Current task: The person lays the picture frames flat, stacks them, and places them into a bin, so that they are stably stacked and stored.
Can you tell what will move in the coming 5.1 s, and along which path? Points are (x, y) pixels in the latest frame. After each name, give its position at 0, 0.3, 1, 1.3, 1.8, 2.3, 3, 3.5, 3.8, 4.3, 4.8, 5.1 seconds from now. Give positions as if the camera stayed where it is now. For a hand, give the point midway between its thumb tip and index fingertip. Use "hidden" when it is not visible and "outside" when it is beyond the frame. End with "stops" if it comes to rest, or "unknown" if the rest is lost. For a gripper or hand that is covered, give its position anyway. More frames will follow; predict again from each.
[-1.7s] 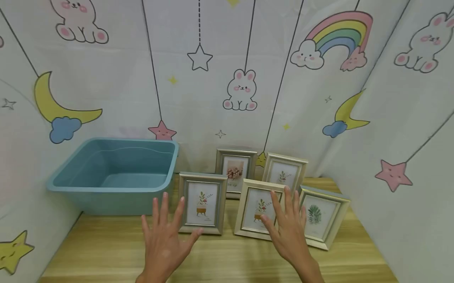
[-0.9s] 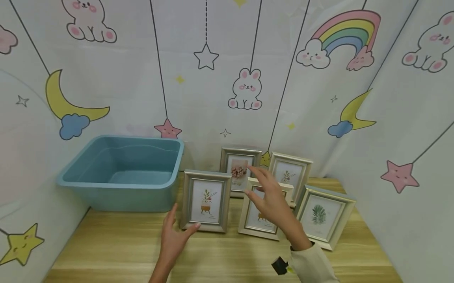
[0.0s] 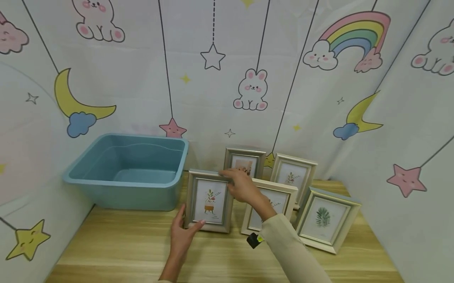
silver picture frame with deer print: (209, 201) (210, 201) (214, 202) (217, 201) (223, 199) (229, 203) (228, 210) (232, 219) (234, 220) stops
left hand: (191, 211) (191, 211) (192, 210) (185, 210) (183, 208) (192, 213) (189, 214) (192, 216) (195, 217) (196, 217) (197, 211) (202, 208)
right hand: (220, 177) (220, 175) (233, 181) (243, 184) (254, 190) (260, 197) (262, 209) (260, 201) (259, 201) (262, 210) (257, 218) (255, 221)

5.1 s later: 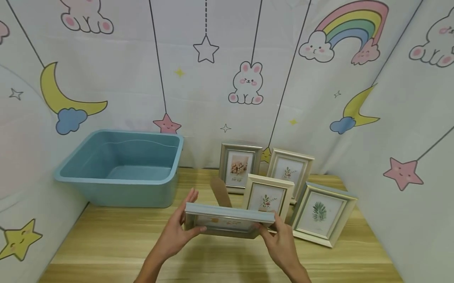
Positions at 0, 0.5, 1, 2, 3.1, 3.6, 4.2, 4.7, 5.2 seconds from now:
silver picture frame with deer print: (228, 220) (228, 226) (229, 231) (233, 227) (217, 234) (211, 249) (208, 255) stops
left hand: (197, 206) (198, 207) (199, 217) (194, 221) (183, 210) (180, 222) (178, 231) stops
right hand: (251, 217) (250, 225) (251, 227) (256, 226) (250, 219) (241, 231) (234, 238) stops

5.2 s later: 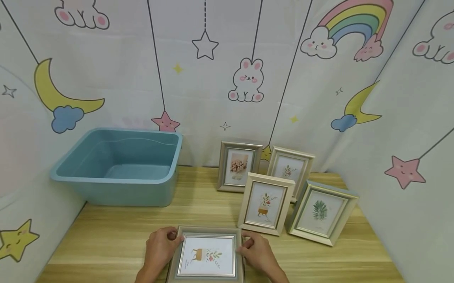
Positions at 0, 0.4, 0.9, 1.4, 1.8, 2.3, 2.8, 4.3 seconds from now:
cream picture frame with deer print: (265, 204) (265, 204) (265, 204) (265, 204) (265, 204) (263, 202) (265, 193) (249, 204)
left hand: (178, 232) (185, 215) (224, 203) (237, 204) (238, 206) (238, 203) (236, 195) (212, 206)
right hand: (236, 239) (263, 214) (284, 187) (279, 184) (277, 183) (277, 180) (281, 174) (275, 203)

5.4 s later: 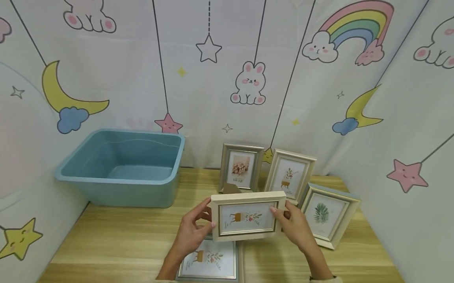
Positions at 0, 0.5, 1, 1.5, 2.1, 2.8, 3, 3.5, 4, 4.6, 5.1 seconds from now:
cream picture frame with deer print: (248, 216) (248, 219) (242, 218) (238, 223) (241, 229) (240, 228) (240, 227) (241, 224) (239, 224) (235, 216) (234, 221)
left hand: (210, 210) (211, 210) (214, 206) (213, 202) (213, 209) (211, 216) (207, 218) (201, 221) (200, 216) (198, 204) (198, 202)
right hand: (266, 206) (267, 211) (261, 218) (255, 224) (258, 226) (263, 227) (264, 226) (265, 225) (259, 221) (268, 214) (266, 217)

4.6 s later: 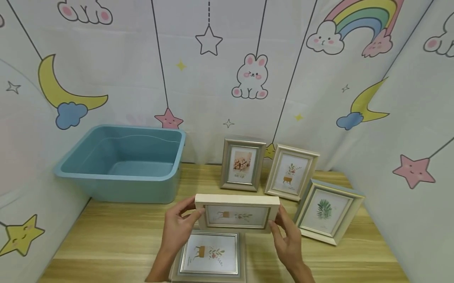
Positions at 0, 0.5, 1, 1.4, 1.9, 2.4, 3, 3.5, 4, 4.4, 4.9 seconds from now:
cream picture frame with deer print: (237, 214) (236, 218) (231, 225) (232, 228) (223, 239) (214, 245) (211, 248) stops
left hand: (199, 201) (199, 199) (197, 200) (196, 212) (189, 224) (181, 232) (178, 236) (178, 234) (178, 236) (177, 236) (177, 229)
right hand: (270, 211) (268, 214) (263, 218) (263, 221) (253, 229) (242, 233) (238, 237) stops

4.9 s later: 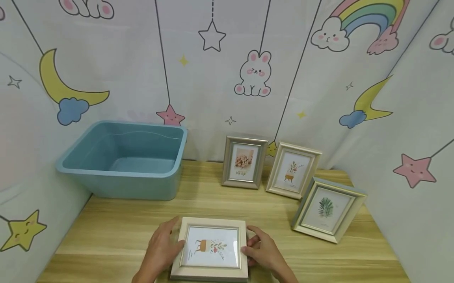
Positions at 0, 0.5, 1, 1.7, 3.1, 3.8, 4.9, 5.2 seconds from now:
gold picture frame with green leaf print: (327, 209) (327, 209) (327, 209) (327, 209) (314, 206) (288, 199) (266, 194) (259, 199)
left hand: (179, 226) (220, 205) (264, 200) (296, 209) (283, 202) (249, 196) (225, 204) (218, 203)
right hand: (241, 236) (274, 219) (327, 205) (358, 198) (335, 196) (311, 193) (290, 200) (288, 204)

